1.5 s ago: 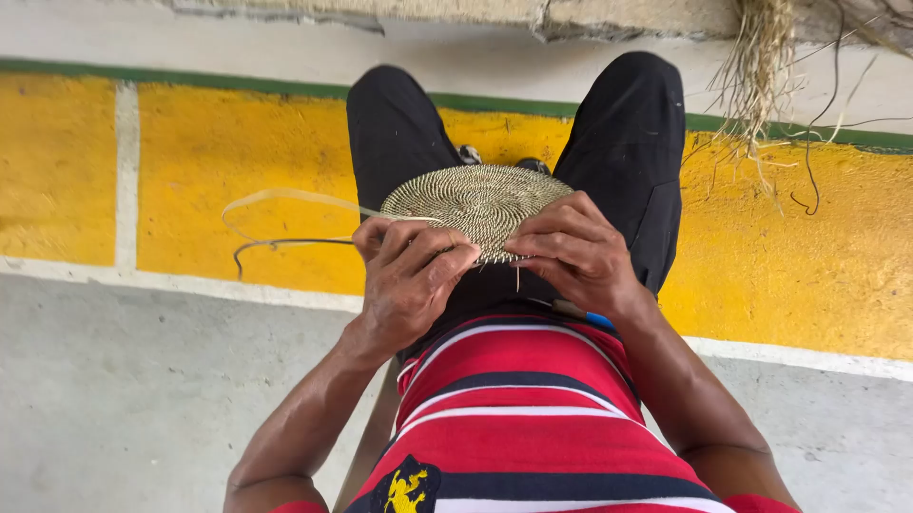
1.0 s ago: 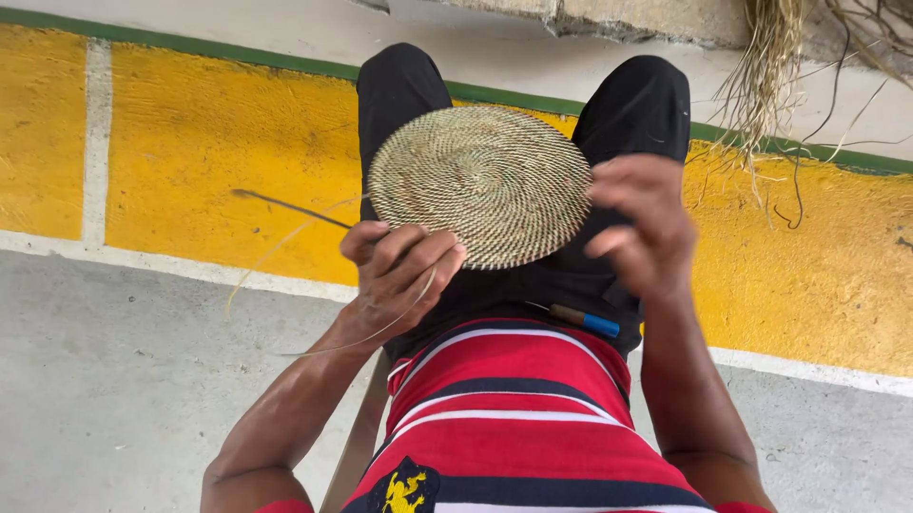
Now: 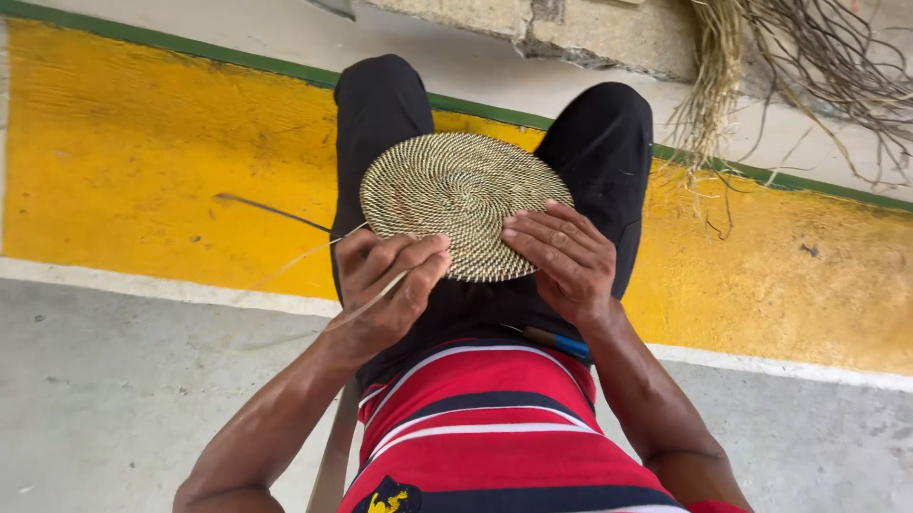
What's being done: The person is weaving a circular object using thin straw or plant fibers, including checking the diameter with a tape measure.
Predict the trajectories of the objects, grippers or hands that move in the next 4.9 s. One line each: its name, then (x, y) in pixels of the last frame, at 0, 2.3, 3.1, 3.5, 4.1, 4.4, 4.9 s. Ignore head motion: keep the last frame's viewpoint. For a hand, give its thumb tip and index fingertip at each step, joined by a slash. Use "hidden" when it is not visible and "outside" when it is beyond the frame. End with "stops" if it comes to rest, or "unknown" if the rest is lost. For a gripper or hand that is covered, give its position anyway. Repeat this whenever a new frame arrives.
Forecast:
round woven straw mat: (465, 205) (522, 144) stops
blue tape measure with yellow blade: hidden hidden (592, 322) (605, 318) (634, 316) (645, 302) (641, 310)
pale straw weaving strand: (271, 276) (431, 263) stops
left hand: (446, 260)/(443, 259) (435, 179)/(427, 142) (576, 316)/(558, 308) (408, 71)/(406, 86) (450, 92)/(447, 96) (453, 102)/(449, 106) (453, 99)/(452, 101)

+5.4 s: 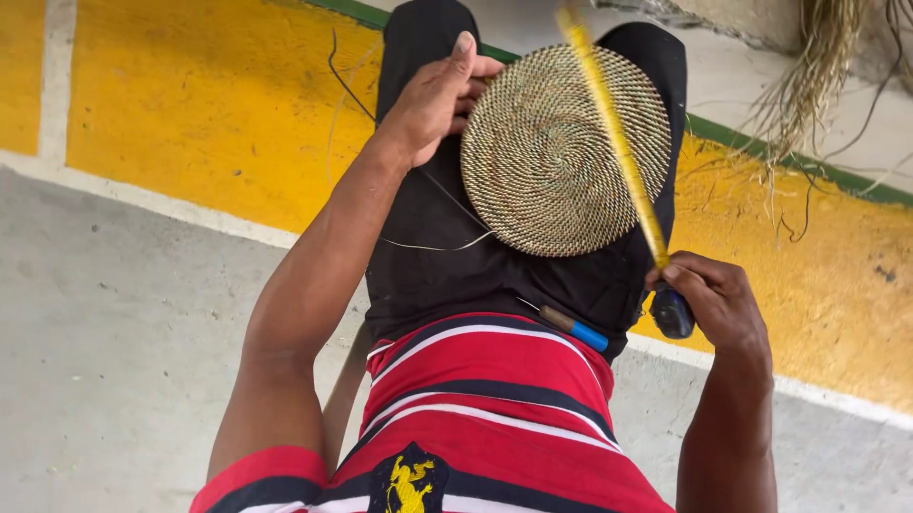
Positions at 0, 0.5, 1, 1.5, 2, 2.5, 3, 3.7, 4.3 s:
round woven straw mat: (566, 150) (509, 192) (539, 196) (616, 188) (574, 198) (550, 190) (539, 182) (607, 173) (637, 175)
blue tape measure with yellow blade: (672, 311) (727, 343) (711, 338) (694, 340) (687, 336) (679, 337) (694, 344) (653, 336) (638, 335)
left hand: (474, 50)/(500, 64) (541, 105)/(563, 75) (559, 123)/(592, 100) (581, 125)/(610, 106) (557, 94)/(568, 71) (472, 213)/(442, 206) (462, 137)/(460, 105) (462, 141)/(455, 93) (472, 131)/(466, 87)
right hand: (669, 271)/(656, 279) (689, 307)/(683, 318) (678, 297)/(677, 310) (681, 297)/(671, 306) (668, 301)/(664, 313) (662, 300)/(655, 310) (673, 307)/(663, 318) (648, 295)/(639, 309) (647, 295)/(633, 305)

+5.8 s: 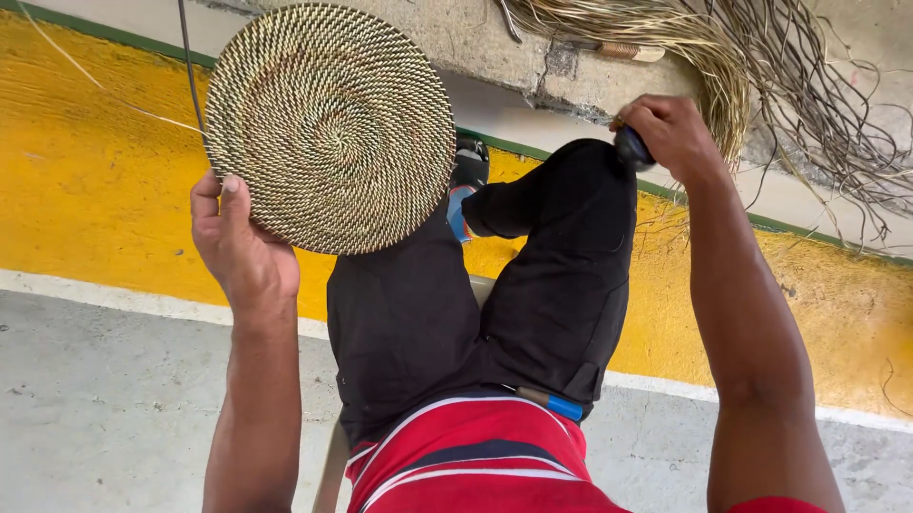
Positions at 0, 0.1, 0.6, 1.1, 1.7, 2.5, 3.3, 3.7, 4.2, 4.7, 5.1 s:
round woven straw mat: (330, 128) (336, 125) (386, 132) (486, 154) (598, 331) (597, 343) (611, 355) (594, 340) (596, 340) (606, 342) (606, 347)
blue tape measure with yellow blade: (633, 147) (620, 137) (586, 37) (552, 26) (552, 26) hidden hidden hidden hidden hidden hidden
left hand: (234, 182)/(230, 168) (241, 178)/(236, 164) (308, 185)/(295, 165) (536, 249)/(517, 194) (635, 291)/(627, 279) (619, 339)/(632, 314) (618, 348)/(636, 328) (599, 322)/(627, 307) (625, 341)/(659, 332) (626, 338)/(649, 327) (629, 344)/(651, 332)
right hand: (630, 111)/(620, 122) (612, 98)/(607, 109) (556, 44)/(560, 32) (513, 218)/(522, 165) (657, 306)/(640, 293) (646, 317)/(636, 316) (641, 328)/(640, 324) (639, 312)/(626, 297) (636, 316)/(622, 304) (636, 321)/(621, 312) (631, 325)/(614, 313)

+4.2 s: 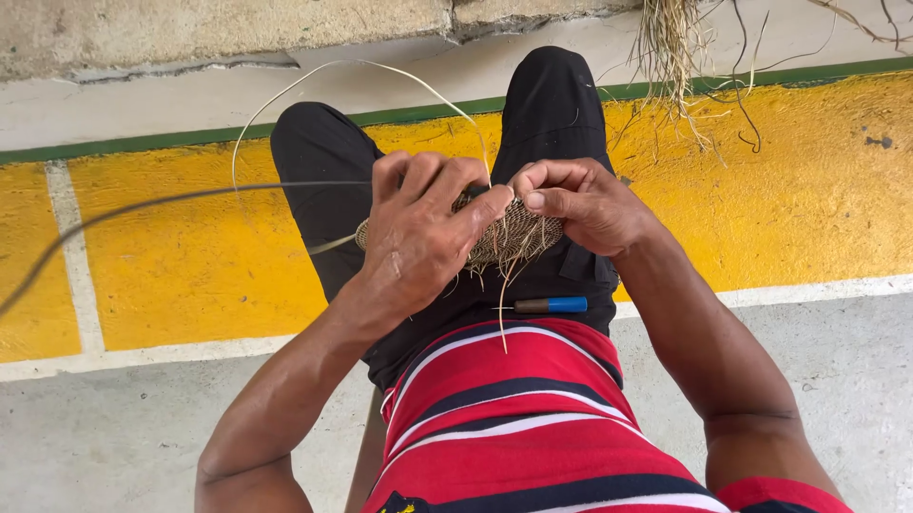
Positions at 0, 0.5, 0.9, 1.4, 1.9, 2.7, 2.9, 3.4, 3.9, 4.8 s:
round woven straw mat: (485, 228) (489, 226) (488, 229) (466, 198) (470, 200) (449, 187) (454, 190) (460, 196) (471, 204) (497, 233)
left hand: (494, 216)/(510, 193) (494, 212)/(504, 192) (497, 217)/(506, 196) (458, 150)/(455, 126) (463, 153)/(459, 136) (443, 110)/(436, 115) (453, 117)/(446, 120) (457, 131)/(452, 130) (468, 148)/(476, 119) (488, 219)/(499, 191)
right hand: (533, 197)/(523, 191) (522, 199)/(515, 198) (516, 203)/(501, 199) (508, 162)/(505, 139) (511, 157)/(507, 136) (521, 96)/(506, 86) (504, 132)/(494, 110) (505, 152)/(507, 134) (506, 157)/(505, 134) (517, 199)/(515, 193)

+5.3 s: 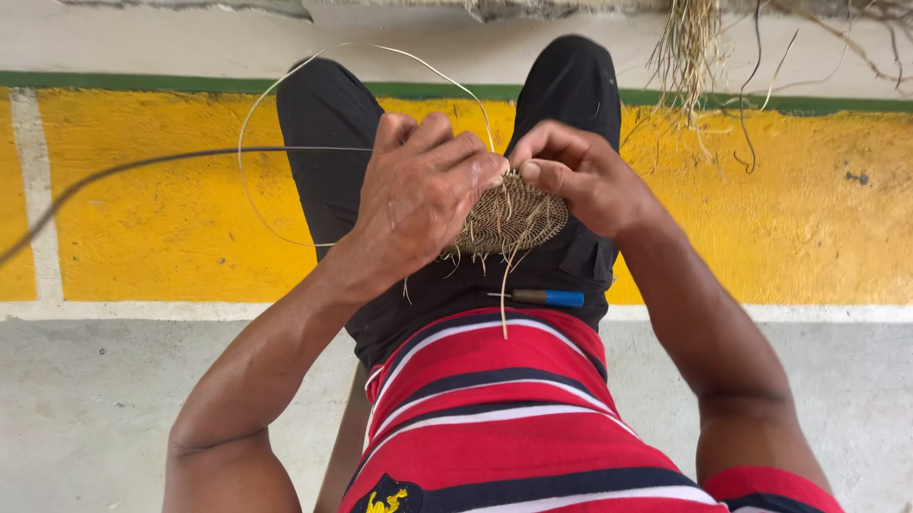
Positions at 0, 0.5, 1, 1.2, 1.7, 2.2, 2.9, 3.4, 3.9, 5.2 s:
round woven straw mat: (499, 214) (482, 208) (491, 203) (490, 201) (472, 197) (474, 192) (477, 203) (495, 209) (501, 215) (517, 239)
pale straw weaving strand: (357, 44) (357, 44) (421, 23) (442, 31) (604, 19) (496, 92) (525, 74) (557, 54) (572, 60) (562, 332)
left hand: (499, 189)/(506, 169) (489, 167)/(491, 148) (509, 157)/(503, 135) (504, 153)/(495, 135) (491, 129)/(476, 132) (488, 121)/(493, 110) (482, 137)/(502, 119) (508, 161)/(508, 147) (510, 169)/(510, 156) (509, 224)/(524, 206)
right hand: (528, 184)/(524, 175) (521, 176)/(515, 153) (526, 97)/(520, 116) (507, 102)/(519, 125) outside (800, 67)/(806, 64) unknown

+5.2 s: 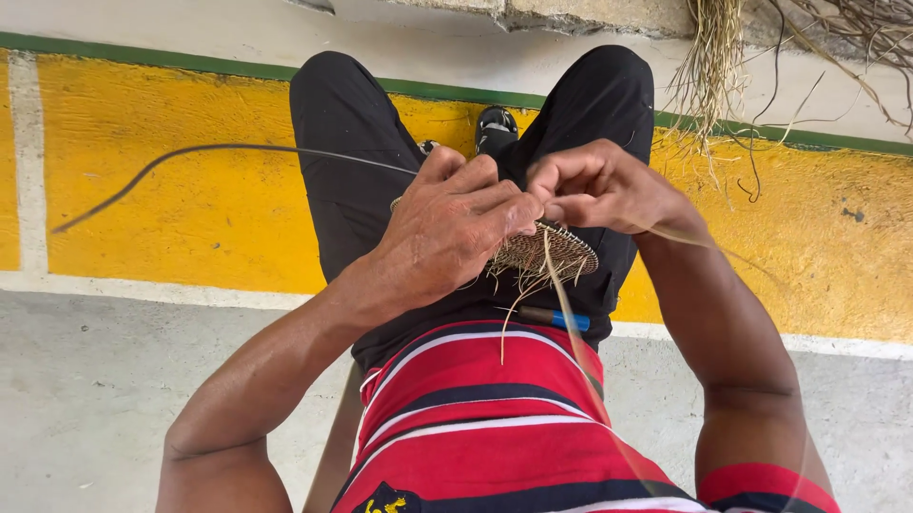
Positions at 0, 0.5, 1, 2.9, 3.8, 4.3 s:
round woven straw mat: (531, 247) (511, 205) (502, 212) (512, 214) (499, 221) (527, 233)
pale straw weaving strand: (585, 356) (630, 84) (624, 97) hidden (680, 158) (682, 80)
left hand: (525, 232)/(542, 214) (516, 150)/(534, 139) (519, 161)/(521, 151) (528, 163)/(541, 151) (521, 160)/(547, 150) (523, 183)/(556, 161)
right hand: (550, 206)/(544, 209) (567, 170)/(573, 144) (549, 188)/(545, 159) unknown

